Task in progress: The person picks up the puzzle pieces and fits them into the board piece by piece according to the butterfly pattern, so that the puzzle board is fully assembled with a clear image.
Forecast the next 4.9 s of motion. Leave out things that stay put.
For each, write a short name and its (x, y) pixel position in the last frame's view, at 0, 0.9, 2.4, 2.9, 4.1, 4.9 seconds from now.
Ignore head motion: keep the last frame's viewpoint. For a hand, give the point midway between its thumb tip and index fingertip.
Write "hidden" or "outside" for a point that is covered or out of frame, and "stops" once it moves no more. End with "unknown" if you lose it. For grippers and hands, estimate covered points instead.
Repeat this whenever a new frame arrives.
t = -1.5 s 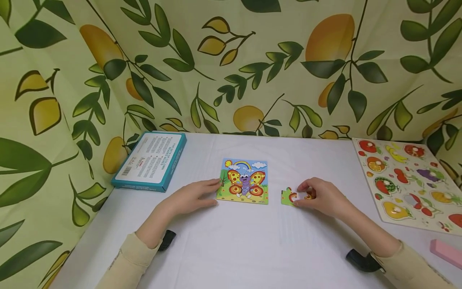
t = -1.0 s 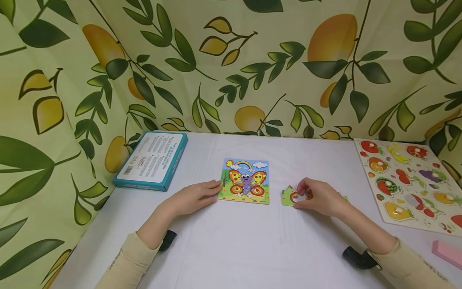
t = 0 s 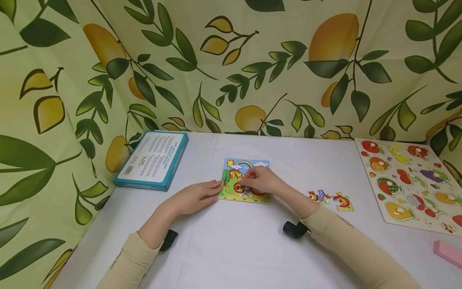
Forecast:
puzzle piece with purple butterfly body: (319, 197) (319, 197) (319, 197) (319, 197) (318, 197) (251, 184)
right hand: (245, 185) (240, 186) (238, 185) (237, 184) (325, 198) (259, 185)

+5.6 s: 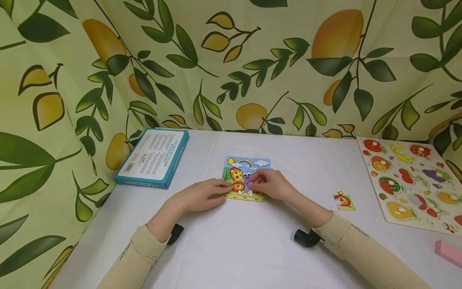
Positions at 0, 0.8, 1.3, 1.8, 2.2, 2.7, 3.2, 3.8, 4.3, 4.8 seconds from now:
left hand: (231, 196) (233, 198) (233, 198) (234, 197) (234, 197) (233, 197) (233, 197) (239, 199) (242, 201) (243, 201)
right hand: (252, 186) (252, 187) (251, 187) (250, 187) (248, 185) (243, 187) (252, 187) (253, 191) (302, 190) (350, 205)

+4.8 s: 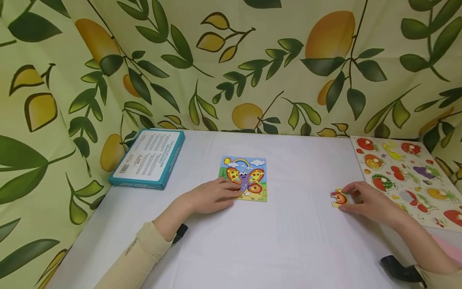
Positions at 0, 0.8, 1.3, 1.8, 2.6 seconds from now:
puzzle piece with red-orange wing: (341, 199) (257, 186) stops
right hand: (344, 202) (264, 185) stops

